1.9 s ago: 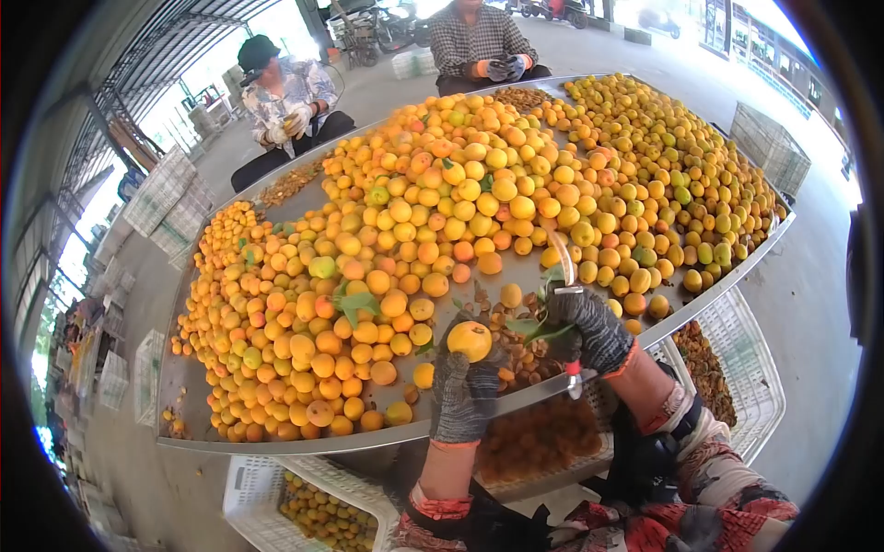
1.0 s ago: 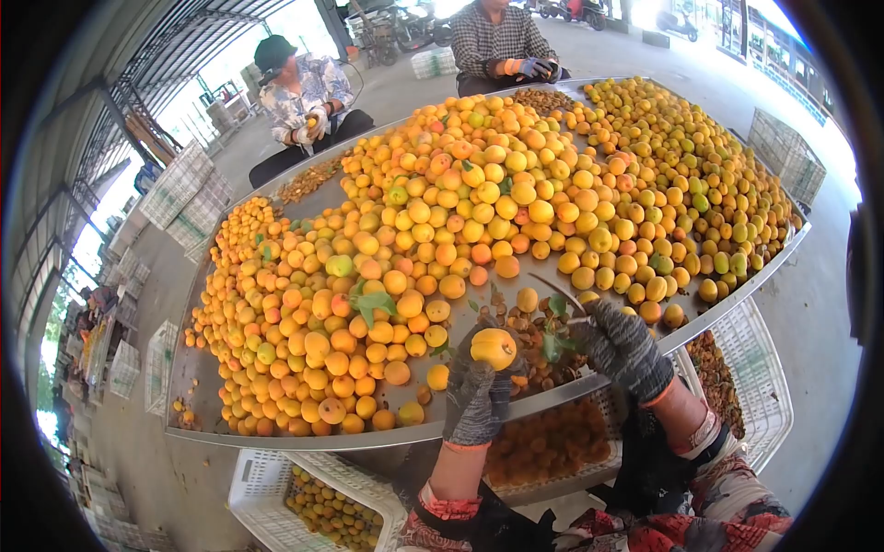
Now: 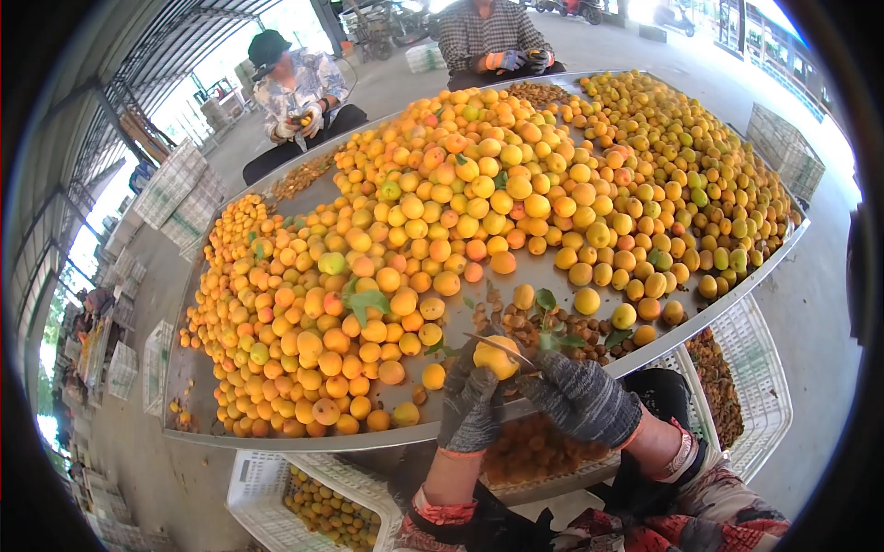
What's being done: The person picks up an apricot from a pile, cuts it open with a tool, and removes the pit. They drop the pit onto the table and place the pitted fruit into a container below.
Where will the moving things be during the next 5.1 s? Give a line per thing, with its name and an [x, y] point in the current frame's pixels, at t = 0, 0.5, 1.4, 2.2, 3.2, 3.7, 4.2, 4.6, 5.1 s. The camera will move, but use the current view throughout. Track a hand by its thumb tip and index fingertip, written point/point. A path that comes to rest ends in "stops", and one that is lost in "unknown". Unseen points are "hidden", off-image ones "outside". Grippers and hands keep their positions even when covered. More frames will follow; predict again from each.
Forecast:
curved pitting knife with red handle: [526, 363] [525, 349] [515, 349] [508, 351] [509, 346] [496, 352] [508, 339] stops
yellow-orange apricot: [496, 357] [500, 352] [487, 349] [485, 341] [483, 341] [471, 337] [485, 338] [480, 335] [488, 336]
left hand: [486, 369]/[486, 336] [502, 362]/[495, 335] [492, 350]/[493, 336] [473, 346]/[482, 332] [487, 349]/[482, 331] [462, 346]/[473, 338] [484, 347]/[482, 333] [469, 345]/[474, 339] [479, 343]/[474, 330]
right hand: [543, 393]/[532, 369] [535, 394]/[522, 370] [540, 386]/[518, 360] [510, 390]/[501, 366] [523, 387]/[514, 351] [499, 383]/[494, 351] [526, 383]/[507, 354] [515, 390]/[498, 363] [510, 380]/[497, 362]

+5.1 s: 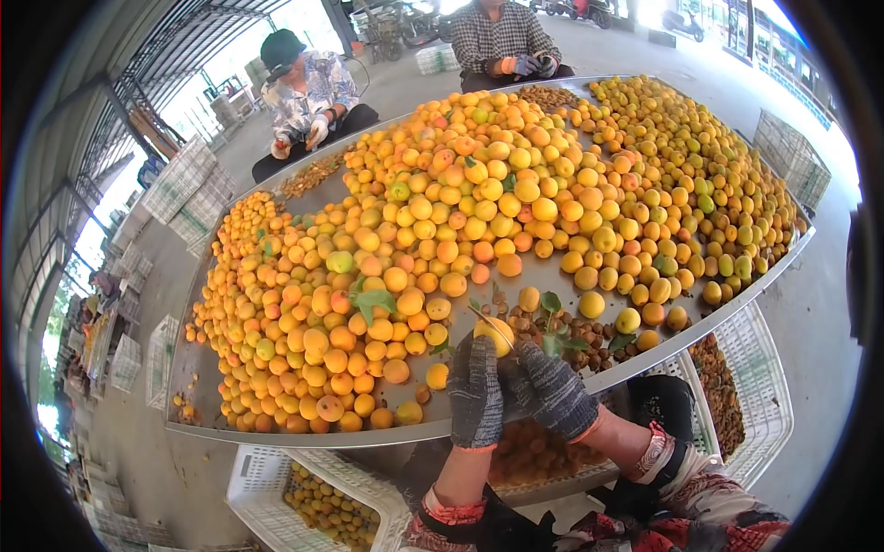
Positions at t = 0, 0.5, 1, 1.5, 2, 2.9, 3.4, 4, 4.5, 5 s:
curved pitting knife with red handle: [510, 345] [519, 345] [532, 354] [541, 361] [544, 367] [522, 364] [521, 355] [517, 367] [512, 353] [506, 357]
yellow-orange apricot: [493, 337] [491, 341] [506, 356] [510, 361] [513, 368] [497, 359] [500, 355] [493, 360] [491, 349] [486, 349]
left hand: [485, 343]/[479, 330] [499, 352]/[484, 329] [518, 370]/[507, 345] [524, 382]/[510, 345] [524, 389]/[516, 357] [514, 364]/[504, 342] [515, 358]/[502, 336] [490, 359]/[490, 347] [493, 347]/[488, 335] [493, 351]/[487, 338]
right hand: [514, 380]/[501, 363] [531, 387]/[515, 363] [549, 391]/[533, 369] [562, 397]/[540, 383] [565, 401]/[539, 382] [541, 394]/[515, 373] [545, 394]/[522, 375] [536, 391]/[515, 373] [530, 384]/[510, 370] [522, 397]/[505, 371]

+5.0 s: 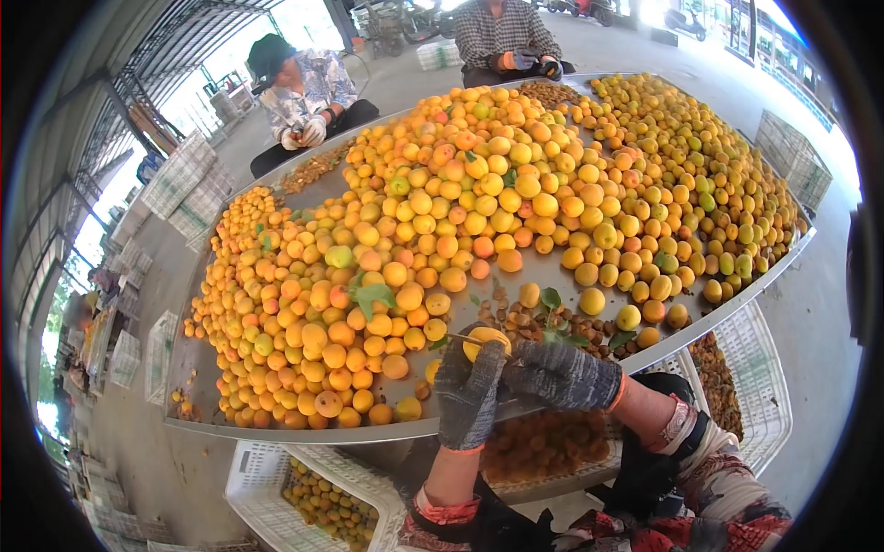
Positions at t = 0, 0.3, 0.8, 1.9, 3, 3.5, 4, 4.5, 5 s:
curved pitting knife with red handle: [506, 353] [507, 347] [538, 340] [591, 335] [594, 272] [593, 303] [582, 265] [557, 331] [577, 282]
yellow-orange apricot: [486, 345] [492, 338] [527, 355] [559, 342] [513, 349] [521, 349] [518, 354] [515, 365] [506, 361]
left hand: [493, 347]/[487, 334] [492, 342]/[487, 332] [517, 368]/[512, 345] [557, 420]/[561, 388] [522, 366]/[503, 341] [535, 369]/[510, 340] [531, 360]/[501, 337] [515, 345]/[519, 333] [488, 330]/[514, 320]
right hand: [522, 394]/[505, 367] [524, 386]/[508, 368] [525, 377]/[511, 330] [583, 352]/[562, 321] [568, 269]/[562, 237] [553, 295]/[561, 257] [574, 257]/[564, 229] [518, 329]/[510, 303] [567, 279]/[558, 250]

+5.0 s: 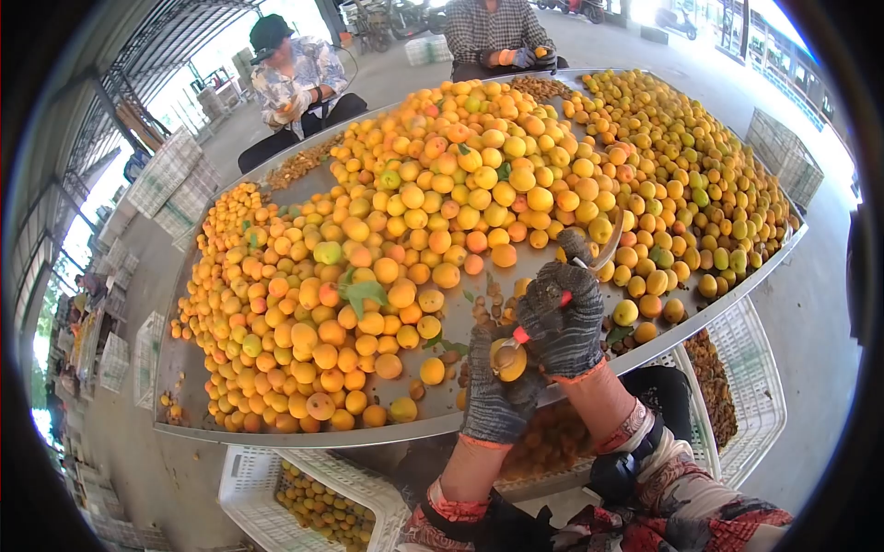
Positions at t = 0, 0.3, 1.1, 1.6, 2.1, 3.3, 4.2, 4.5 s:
curved pitting knife with red handle: [580, 277] [546, 335] [502, 350] [549, 317] [584, 310] [564, 244] [544, 297] [551, 307]
yellow-orange apricot: [507, 359] [502, 368] [487, 354] [509, 364] hidden hidden hidden hidden
orange apricot with red blush: [569, 253] [569, 253] [569, 253] [569, 253] [569, 253] hidden [483, 329] [474, 337]
left hand: [487, 328]/[513, 317] [481, 337]/[495, 326] [456, 333]/[484, 329] [490, 347]/[503, 339] [587, 436]/[581, 401] [559, 391]/[564, 371] [478, 342]/[480, 311] [466, 354]/[465, 313]
right hand: [571, 274]/[560, 244] [502, 333]/[501, 310] [501, 380]/[489, 344] [526, 324]/[524, 311] [573, 328]/[570, 310] [571, 257]/[570, 241] [529, 327]/[518, 289] [553, 342]/[549, 310]

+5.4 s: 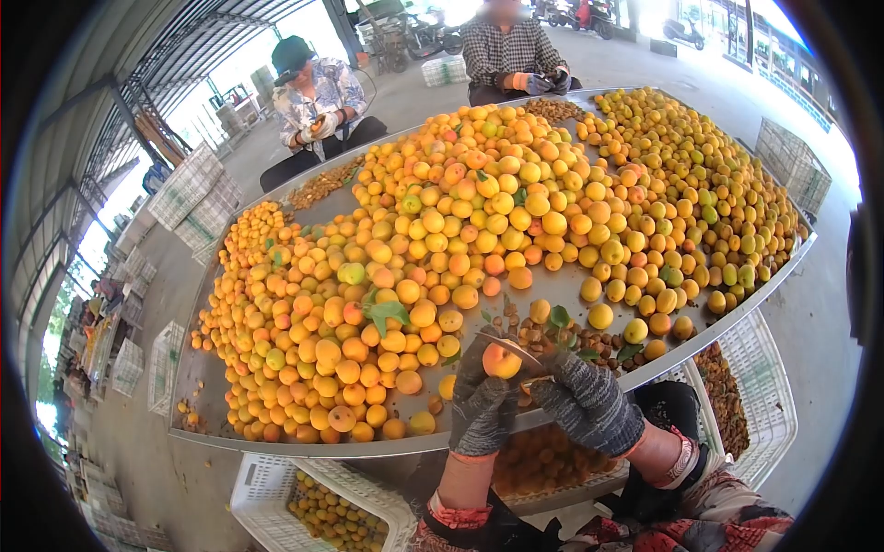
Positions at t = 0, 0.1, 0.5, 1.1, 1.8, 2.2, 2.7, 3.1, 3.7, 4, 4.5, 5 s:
curved pitting knife with red handle: [537, 364] [544, 359] [538, 369] [528, 373] [513, 361] [510, 359] [512, 363] [513, 360] [543, 347] [544, 352] [572, 331] [592, 346]
orange apricot with red blush: [501, 359] [501, 359] [503, 370] [506, 370] [493, 352] [494, 356] [492, 354] [495, 354] [522, 367] [522, 364] [547, 341] [561, 362]
left hand: [498, 380]/[491, 339] [499, 380]/[491, 339] [471, 373]/[500, 356] [470, 370]/[505, 357] [490, 363]/[494, 345] [489, 360]/[489, 345] [480, 356]/[480, 346] [500, 354]/[500, 347] [507, 360]/[517, 358] [492, 361]/[499, 353] [498, 368]/[505, 355] [554, 426]/[554, 402]
right hand: [545, 393]/[543, 365] [546, 391]/[544, 362] [546, 393]/[539, 371] [541, 406]/[532, 378] [519, 395]/[513, 366] [522, 396]/[516, 366] [526, 396]/[524, 373] [526, 397]/[517, 372] [530, 385]/[527, 335] [514, 388]/[519, 344] [569, 344]/[544, 335] [586, 364]/[568, 348]

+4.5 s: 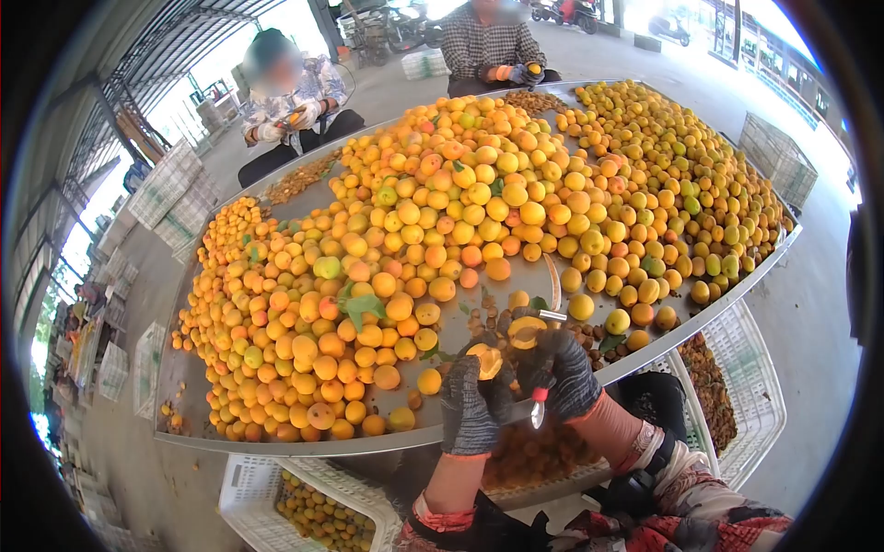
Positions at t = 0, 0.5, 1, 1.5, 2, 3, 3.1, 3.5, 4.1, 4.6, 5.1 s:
curved pitting knife with red handle: [551, 323] [572, 337] [550, 343] [591, 295] [580, 294] [587, 291] [584, 296] [575, 291] [566, 275] [538, 342] [593, 284]
orange apricot with red blush: [526, 333] [545, 355] [509, 349] [500, 357] [509, 364] [508, 357] [510, 355] [503, 354] [492, 357] [516, 382] [547, 425]
left hand: [475, 362]/[483, 348] [535, 420]/[535, 395] [507, 361]/[507, 352] [490, 358]/[493, 342] [518, 379]/[497, 347] [521, 364]/[492, 338] [521, 367]/[494, 340] [497, 358]/[497, 342] [468, 346]/[484, 338] [513, 373]/[509, 358] [556, 437]/[556, 406]
right hand: [549, 335]/[522, 327] [567, 357]/[547, 340] [529, 364]/[524, 346] [569, 296]/[560, 287] [552, 292]/[554, 272] [560, 289]/[562, 270] [557, 291]/[560, 272] [557, 282]/[560, 277] [546, 285]/[540, 275] [528, 362]/[524, 337] [581, 306]/[577, 293]

